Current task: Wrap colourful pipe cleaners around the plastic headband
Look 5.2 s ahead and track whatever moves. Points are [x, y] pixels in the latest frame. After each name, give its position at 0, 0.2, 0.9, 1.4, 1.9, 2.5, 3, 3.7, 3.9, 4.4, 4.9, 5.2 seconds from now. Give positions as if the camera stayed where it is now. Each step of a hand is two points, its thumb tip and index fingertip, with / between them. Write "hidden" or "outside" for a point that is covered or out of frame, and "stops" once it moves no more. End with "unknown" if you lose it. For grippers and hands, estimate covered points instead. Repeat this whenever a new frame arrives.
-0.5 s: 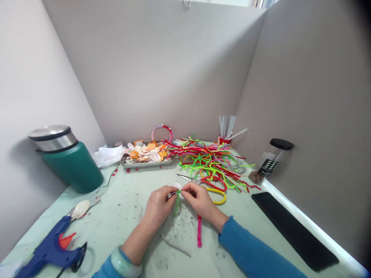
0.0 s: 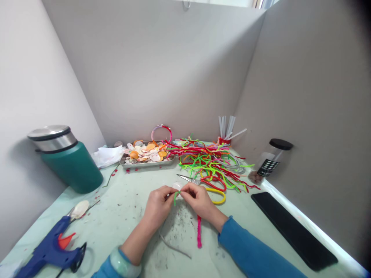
dark green pipe cleaner: [176, 195] [175, 194] [176, 189] [176, 186] [179, 192] [177, 196] [178, 196] [175, 192] [175, 191] [177, 189] stops

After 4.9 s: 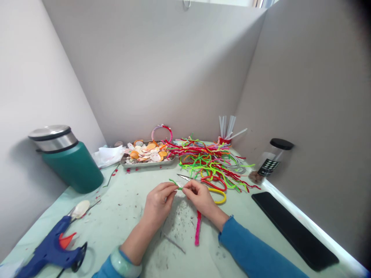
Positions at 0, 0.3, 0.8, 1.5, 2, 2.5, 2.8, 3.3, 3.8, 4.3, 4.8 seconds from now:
dark green pipe cleaner: [178, 187] [179, 188] [177, 189] [179, 191] [178, 195] [178, 193] [179, 193] stops
left hand: [174, 191]/[181, 189] [175, 191]/[180, 191] [175, 189]/[174, 193] [174, 192]/[179, 190] [179, 191]/[177, 198] [174, 197]/[178, 193] [175, 195]/[179, 193] [179, 193]/[175, 202] [177, 187]/[174, 201] [172, 191]/[179, 187] [173, 191]/[179, 191]

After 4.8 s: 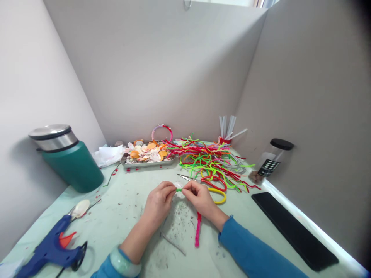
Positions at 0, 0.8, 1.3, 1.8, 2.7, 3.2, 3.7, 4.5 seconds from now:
left hand: [173, 191]/[179, 191] [174, 195]/[178, 189] [175, 194]/[179, 192] [178, 191]/[176, 199] [180, 191]/[175, 204] [175, 192]/[182, 189] [174, 191]/[181, 188] [177, 192]/[180, 196]
right hand: [183, 190]/[184, 193] [183, 191]/[184, 194] [183, 191]/[184, 194] [182, 192]/[184, 195] [180, 197]/[179, 197] [182, 190]/[185, 193] stops

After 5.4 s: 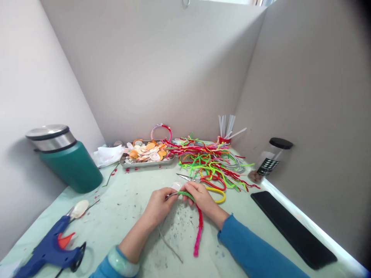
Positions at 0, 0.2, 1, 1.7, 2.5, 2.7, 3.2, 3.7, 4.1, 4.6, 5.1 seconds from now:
partly wrapped plastic headband: [178, 193] [178, 192] [178, 193] [179, 194] [179, 200] stops
dark green pipe cleaner: [186, 194] [181, 192] [180, 194] [180, 194] [185, 206] [186, 207] [182, 205] stops
lime green pipe cleaner: hidden hidden hidden hidden hidden hidden [178, 185] [165, 182] [162, 171] [156, 173] [154, 176]
left hand: [177, 195]/[181, 198] [175, 194]/[180, 194] [174, 195]/[178, 194] [177, 195]/[179, 197] [176, 199]/[178, 203] [176, 200]/[179, 203] [178, 187]/[179, 196] [154, 176]/[157, 177] [176, 187]/[175, 192] [169, 181]/[171, 184] [172, 183]/[173, 185]
right hand: [185, 184]/[182, 193] [183, 186]/[182, 194] [181, 190]/[182, 195] [182, 192]/[182, 197] [213, 170]/[209, 167] [219, 172]/[218, 170] [187, 188]/[182, 185] [188, 190]/[185, 191] [180, 195]/[178, 197] [183, 191]/[185, 201] [180, 196]/[183, 205]

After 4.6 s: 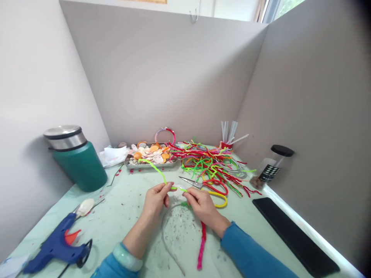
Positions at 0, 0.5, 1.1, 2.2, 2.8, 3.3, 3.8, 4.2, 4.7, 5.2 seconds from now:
dark green pipe cleaner: [186, 204] [186, 204] [186, 204] hidden [191, 205] [191, 201] [192, 202] [197, 206] stops
lime green pipe cleaner: [161, 175] [160, 177] [158, 178] [157, 171] [185, 156] [175, 162] [169, 164] [177, 166] [178, 166] [172, 167]
left hand: [173, 183]/[175, 186] [176, 184]/[177, 187] [176, 184]/[177, 192] [182, 190]/[178, 197] [177, 203]/[179, 206] [180, 199]/[184, 202] [185, 200]/[184, 203] stops
right hand: [186, 194]/[188, 203] [184, 198]/[186, 207] [185, 198]/[183, 202] [182, 199]/[183, 204] [187, 193]/[190, 195] [186, 193]/[188, 196] stops

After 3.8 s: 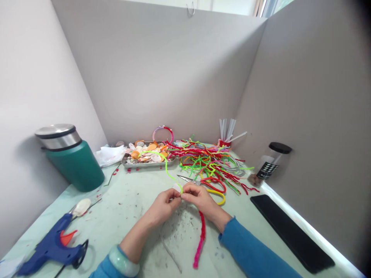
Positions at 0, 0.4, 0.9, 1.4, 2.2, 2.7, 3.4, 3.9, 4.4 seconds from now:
dark green pipe cleaner: [188, 201] [193, 205] [191, 203] [192, 204] [194, 205] [197, 205] [185, 197] stops
lime green pipe cleaner: [166, 163] [173, 165] [175, 164] [169, 165] [182, 164] [179, 169] [154, 177] [143, 188] [145, 190]
left hand: [182, 199]/[181, 201] [183, 200]/[182, 203] [183, 203]/[183, 201] [182, 200]/[181, 203] [183, 200]/[184, 204] [182, 199]/[187, 197] [177, 199]/[179, 202] [177, 202]/[179, 202] [178, 198]/[181, 204]

